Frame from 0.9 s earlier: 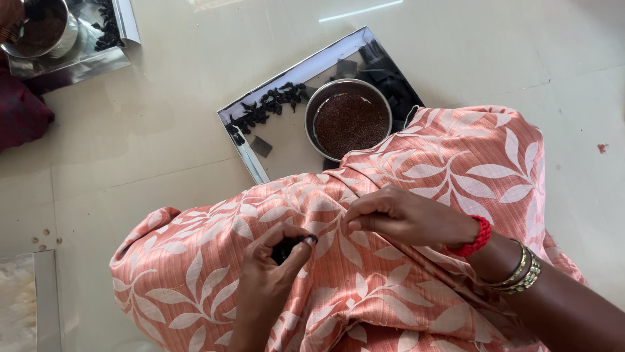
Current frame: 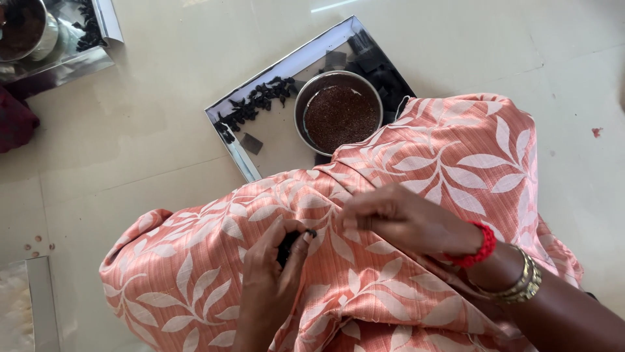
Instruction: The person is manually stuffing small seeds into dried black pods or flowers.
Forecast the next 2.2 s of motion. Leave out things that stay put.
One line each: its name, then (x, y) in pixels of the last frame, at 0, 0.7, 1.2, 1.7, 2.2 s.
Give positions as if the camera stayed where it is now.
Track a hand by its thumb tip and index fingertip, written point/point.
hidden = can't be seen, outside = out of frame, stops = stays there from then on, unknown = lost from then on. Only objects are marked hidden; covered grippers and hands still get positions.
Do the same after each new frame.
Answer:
small black pod bundle: (294, 243) (302, 243) (298, 232) (294, 248) (324, 284)
left hand: (306, 237)/(304, 234) (314, 242)/(315, 239) (308, 227)/(314, 226) (302, 244)/(311, 244) (337, 281)/(345, 277)
right hand: (346, 229)/(347, 235) (330, 209)/(326, 203) (326, 263)/(323, 263) (339, 214)/(332, 212) (348, 254)/(325, 226)

